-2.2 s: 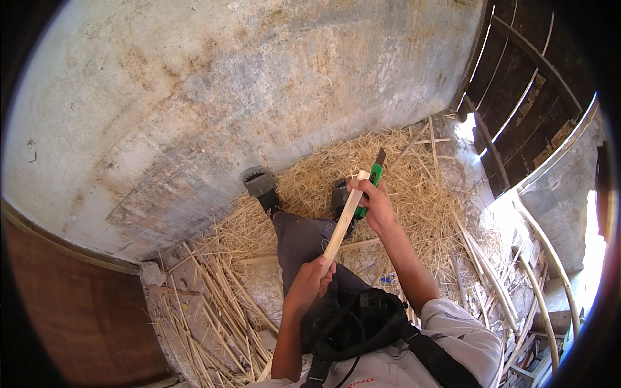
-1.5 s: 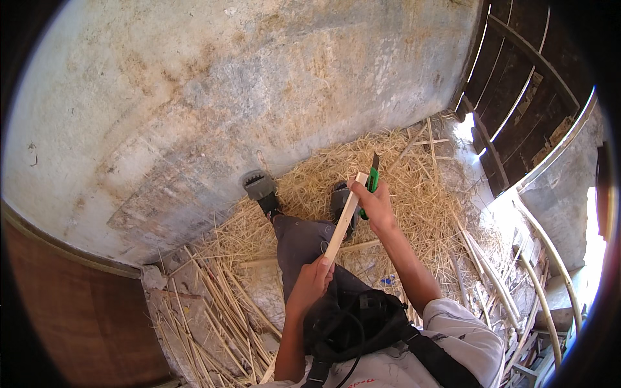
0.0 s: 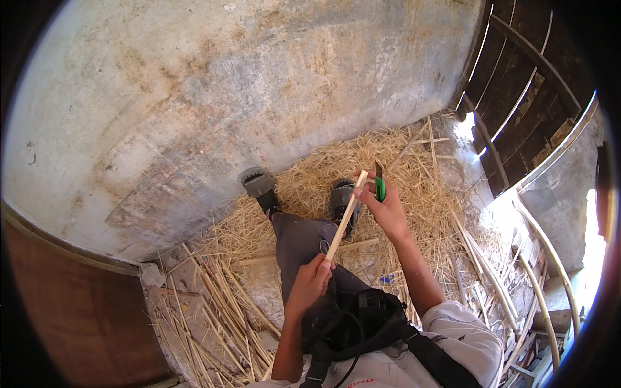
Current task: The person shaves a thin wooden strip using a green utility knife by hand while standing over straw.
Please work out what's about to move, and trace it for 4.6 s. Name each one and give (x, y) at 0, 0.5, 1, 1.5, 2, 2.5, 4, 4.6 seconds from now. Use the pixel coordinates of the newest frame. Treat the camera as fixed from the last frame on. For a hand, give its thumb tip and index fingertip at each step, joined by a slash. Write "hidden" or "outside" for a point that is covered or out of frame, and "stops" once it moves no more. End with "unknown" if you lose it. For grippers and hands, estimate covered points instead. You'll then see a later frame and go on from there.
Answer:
thin wooden strip: (338, 239) (339, 241) (332, 240) (330, 240) (324, 266) (318, 261) (319, 266) (322, 265)
green utility knife: (380, 189) (381, 196) (364, 223) (359, 229) (389, 192) (350, 236) (366, 227) (367, 211)
left hand: (328, 261)/(334, 269) (342, 252)/(343, 246) (338, 247)/(338, 249) (335, 250)/(334, 254) (333, 271)/(329, 271) (328, 259)/(329, 256) (329, 262)/(329, 270) (331, 261)/(331, 259)
right hand: (358, 190)/(359, 176) (363, 198)/(355, 175) (354, 227)/(357, 215) (350, 233)/(355, 221) (380, 193)/(383, 189) (338, 243)/(343, 231) (358, 231)/(363, 222) (355, 218)/(362, 206)

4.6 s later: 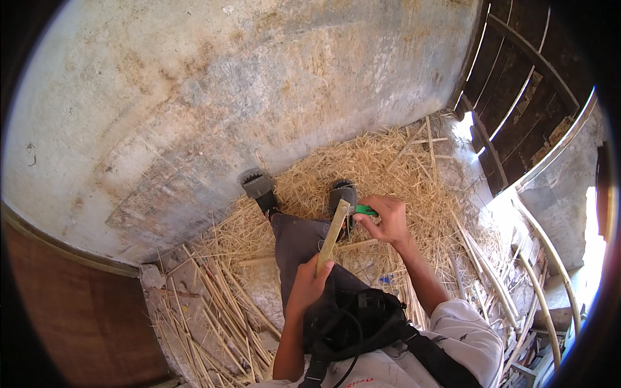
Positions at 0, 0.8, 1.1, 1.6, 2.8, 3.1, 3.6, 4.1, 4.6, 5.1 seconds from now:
green utility knife: (366, 210) (367, 213) (345, 237) (345, 237) (421, 155) (359, 217) (346, 226) (406, 167) (350, 223) (342, 233)
left hand: (330, 261)/(330, 259) (324, 258)/(327, 269) (318, 255)/(324, 271) (319, 255)/(321, 273) (319, 261)/(319, 277) (318, 254)/(319, 273) (322, 255)/(324, 264) (320, 262)/(322, 271) (320, 260)/(322, 270) (323, 260)/(324, 265)
right hand: (353, 218)/(361, 206) (360, 217)/(364, 207) (335, 245)/(340, 233) (335, 244)/(342, 233) (406, 154)/(407, 156) (350, 220)/(355, 213) (337, 229)/(345, 220) (388, 166)/(395, 164) (340, 226)/(346, 218) (334, 238)/(341, 228)

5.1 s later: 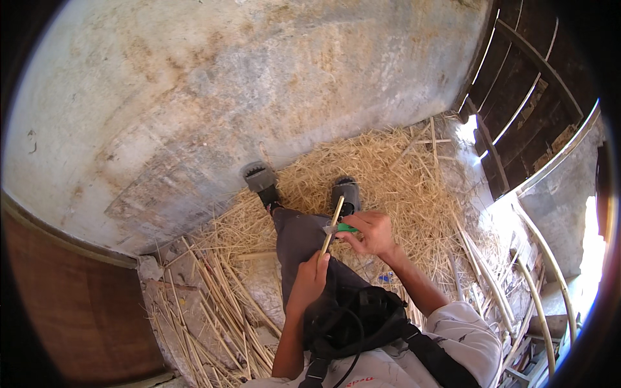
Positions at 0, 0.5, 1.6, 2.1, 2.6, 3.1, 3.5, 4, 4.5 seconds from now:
green utility knife: (346, 229) (370, 203) (378, 184) (348, 231) (351, 222) (377, 200) (343, 239) (382, 181) (357, 217)
left hand: (326, 255)/(327, 260) (319, 260)/(323, 276) (321, 259)/(323, 275) (321, 258)/(325, 269) (323, 257)/(325, 266) (323, 259)/(325, 270) (320, 258)/(323, 276) (320, 261)/(322, 278) (314, 255)/(324, 273)
right hand: (338, 233)/(345, 223) (362, 204)/(366, 199) (368, 187)/(374, 183) (338, 236)/(345, 227) (341, 228)/(348, 220) (369, 203)/(374, 198) (334, 244)/(341, 236) (372, 184)/(378, 182) (344, 216)/(344, 218)

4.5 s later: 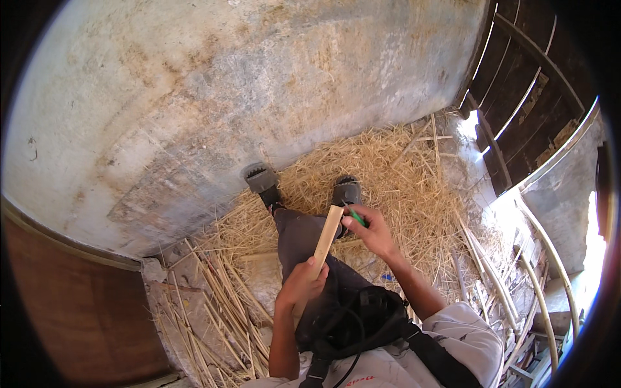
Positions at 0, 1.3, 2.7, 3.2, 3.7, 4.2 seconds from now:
thin wooden strip: (314, 271) (330, 248) (330, 237) stops
green utility knife: (357, 217) (363, 200) (371, 178) (342, 242) (356, 202) (342, 234)
left hand: (315, 256)/(325, 274) (330, 263)/(336, 270) (325, 262)/(326, 273) stops
right hand: (345, 217)/(345, 219) (347, 207)/(349, 206) (362, 188)/(369, 182) (338, 248)/(344, 241) (352, 207)/(356, 200) (337, 239)/(343, 231)

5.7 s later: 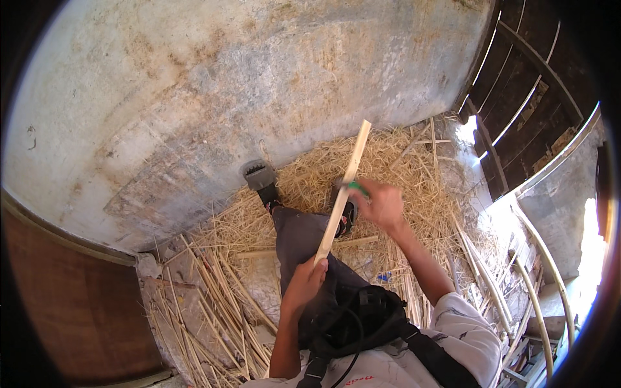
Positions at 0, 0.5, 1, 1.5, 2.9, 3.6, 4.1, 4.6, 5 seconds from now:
green utility knife: (356, 187) (381, 142) (396, 129) (378, 169) (345, 230) (378, 149) (387, 155) (349, 233) (360, 202)
right hand: (351, 191)/(358, 185) (372, 146)/(379, 144) (390, 128)/(397, 130) (378, 174)/(379, 165) (339, 230)/(348, 224) (369, 149)/(377, 148) (378, 153)/(384, 155) (340, 236)/(349, 229) (352, 203)/(360, 200)

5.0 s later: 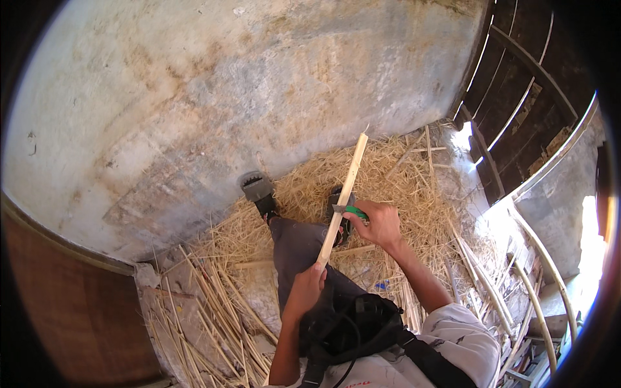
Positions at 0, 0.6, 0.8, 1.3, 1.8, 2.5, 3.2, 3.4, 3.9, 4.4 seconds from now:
green utility knife: (355, 211) (383, 155) (388, 152) (369, 186) (347, 240) (355, 218) (391, 166) (365, 221) (341, 256) (378, 169)
right hand: (347, 213)/(355, 209) (370, 155)/(378, 159) (378, 150)/(386, 153) (361, 188)/(367, 188) (339, 247)/(346, 239) (348, 221)/(354, 215) (386, 168)/(387, 170) (357, 223)/(360, 216) (335, 261)/(342, 253) (372, 171)/(375, 167)

